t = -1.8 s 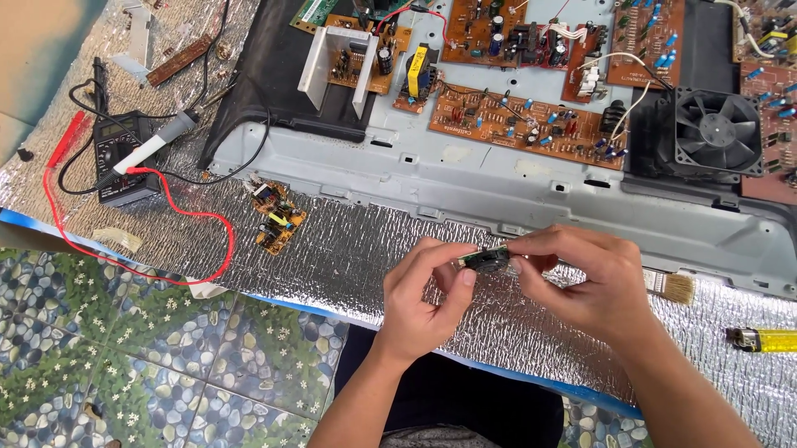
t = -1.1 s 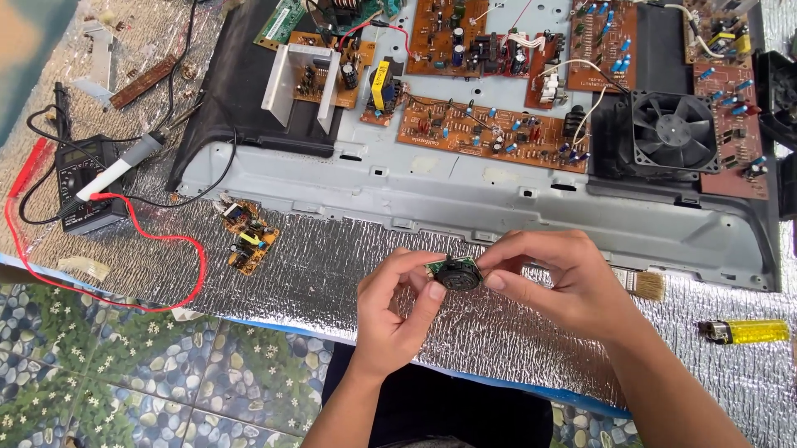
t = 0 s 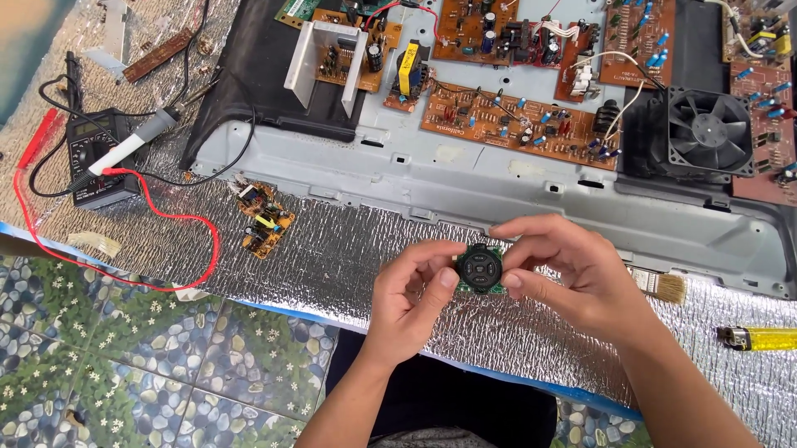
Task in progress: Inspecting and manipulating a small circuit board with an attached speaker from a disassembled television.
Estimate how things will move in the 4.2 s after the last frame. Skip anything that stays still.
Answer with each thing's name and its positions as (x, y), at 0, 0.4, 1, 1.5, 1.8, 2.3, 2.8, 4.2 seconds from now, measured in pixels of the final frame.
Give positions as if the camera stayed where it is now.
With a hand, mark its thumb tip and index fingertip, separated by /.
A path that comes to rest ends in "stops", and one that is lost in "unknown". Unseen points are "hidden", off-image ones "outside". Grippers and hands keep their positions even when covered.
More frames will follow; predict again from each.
small green circuit board with round black speaker: (479, 269) (474, 271) (474, 276) (472, 274) (474, 278) (472, 280) (472, 284) (467, 277)
left hand: (458, 280)/(465, 253) (481, 309)/(474, 252) (480, 315)/(476, 255) (482, 310)/(472, 251) (484, 308)/(471, 255) (483, 308)/(466, 259) (483, 313)/(467, 264) (473, 316)/(471, 256)
right hand: (511, 286)/(499, 237) (506, 292)/(491, 250) (503, 304)/(491, 256) (498, 304)/(495, 262) (502, 298)/(508, 278) (500, 298)/(505, 276) (497, 307)/(509, 288) (500, 290)/(500, 282)

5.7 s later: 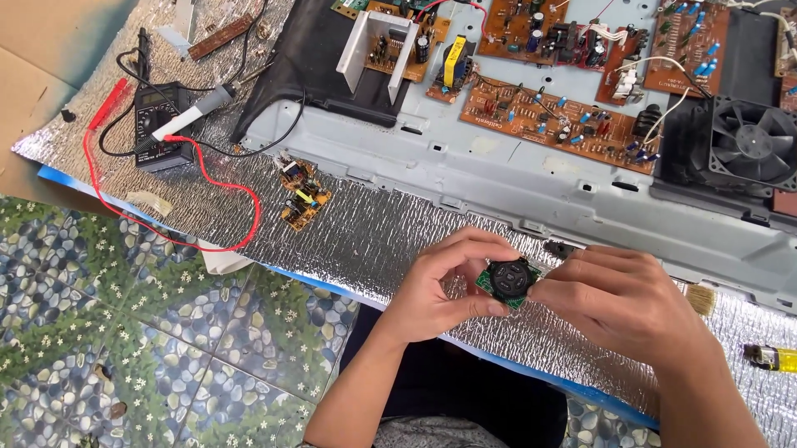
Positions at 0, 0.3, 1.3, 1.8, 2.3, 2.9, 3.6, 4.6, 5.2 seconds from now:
left hand: (507, 317)/(513, 260) (510, 315)/(515, 260) (510, 322)/(517, 269) (509, 323)/(514, 267) (511, 320)/(516, 266) (508, 322)/(514, 266) (508, 323)/(514, 267) (514, 318)/(510, 263) (515, 302)/(516, 264)
right hand: (546, 306)/(541, 299) (549, 307)/(545, 293) (551, 310)/(550, 303) (553, 312)/(548, 309) (553, 309)/(549, 299) (550, 311)/(551, 307) (545, 308)/(553, 311) (540, 303)/(538, 258) (536, 287)/(528, 279)

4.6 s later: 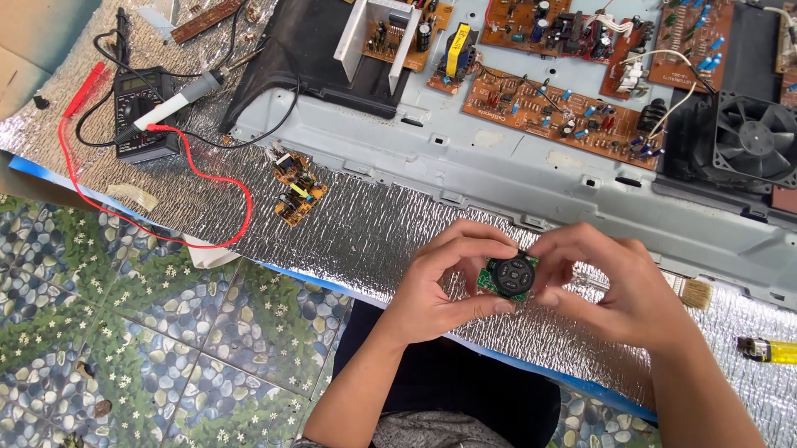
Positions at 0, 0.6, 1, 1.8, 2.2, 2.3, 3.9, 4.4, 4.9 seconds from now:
small green circuit board with round black speaker: (511, 275) (513, 268) (516, 269) (517, 269) (515, 264) (515, 264) (540, 254) (526, 254) (515, 253)
left hand: (512, 313)/(510, 257) (513, 296)/(515, 258) (513, 296)/(517, 257) (513, 298)/(518, 257) (512, 294)/(519, 252) (511, 294)/(518, 251) (519, 282)/(532, 242) unknown
right hand: (537, 297)/(536, 251) (534, 281)/(526, 273) (535, 282)/(529, 274) (535, 283)/(529, 270) (536, 280)/(530, 268) (535, 280)/(530, 269) (565, 280)/(582, 267) (586, 274)/(591, 258) (609, 304)/(626, 286)

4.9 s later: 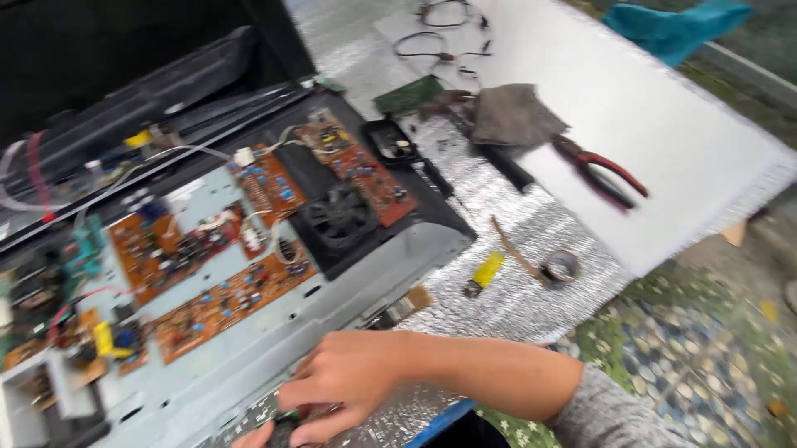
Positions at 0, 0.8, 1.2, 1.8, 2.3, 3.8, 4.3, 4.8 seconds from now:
small green circuit board with round black speaker: (283, 429) (256, 447) (253, 447) outside outside outside outside outside
left hand: (311, 446)/(271, 430) outside/(219, 444) outside outside outside outside outside outside
right hand: (306, 432)/(309, 407) (283, 445)/(280, 432) (278, 447)/(279, 435) outside outside outside outside outside

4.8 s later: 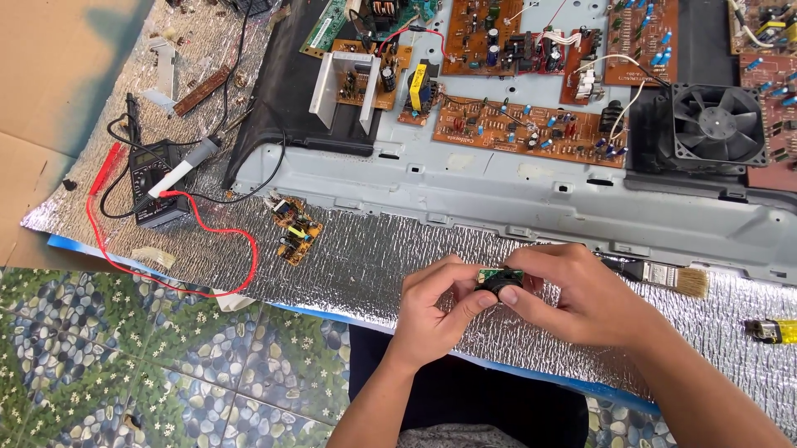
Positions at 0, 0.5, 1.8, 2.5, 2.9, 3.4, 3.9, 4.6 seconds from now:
small green circuit board with round black speaker: (501, 283) (496, 287) (503, 291) (505, 294) (506, 294) (509, 297) (507, 299) (512, 295)
left hand: (494, 290)/(494, 273) (489, 292)/(488, 277) (505, 307)/(500, 276) (509, 316)/(497, 280) (508, 317)/(495, 283) (514, 327)/(499, 285) (512, 331)/(496, 290) (499, 310)/(492, 291)
right hand: (506, 293)/(500, 288) (511, 304)/(509, 296) (509, 300)/(519, 296) (521, 302)/(497, 289) (511, 312)/(502, 292) (501, 308)/(506, 299) (511, 312)/(495, 300) (512, 309)/(509, 301)

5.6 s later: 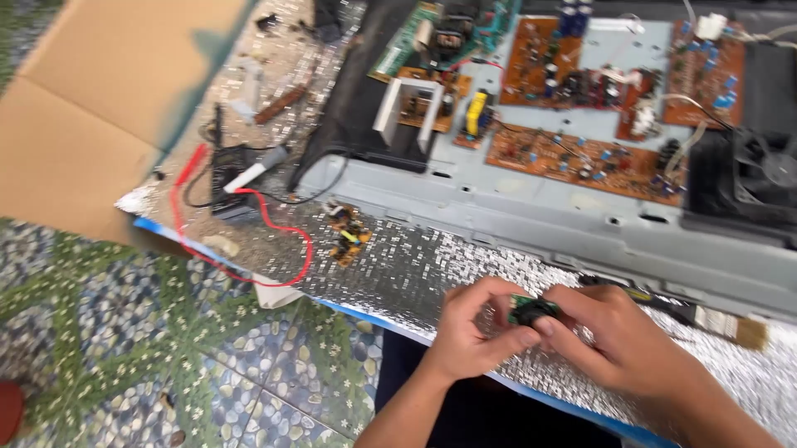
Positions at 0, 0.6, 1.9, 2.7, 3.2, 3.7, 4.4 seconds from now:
small green circuit board with round black speaker: (532, 310) (524, 301) (534, 293) (540, 293) (540, 296) (519, 280) (535, 293)
left hand: (536, 336)/(526, 300) (516, 320)/(510, 293) (530, 307)/(523, 289) (540, 312)/(530, 289) (542, 314)/(533, 289) (520, 296)/(511, 271) (538, 332)/(520, 264)
right hand: (542, 331)/(546, 338) (541, 314)/(543, 324) (547, 298)/(559, 310) (554, 306)/(567, 308) (553, 312)/(572, 318) (546, 327)/(551, 263) (546, 325)/(552, 272)

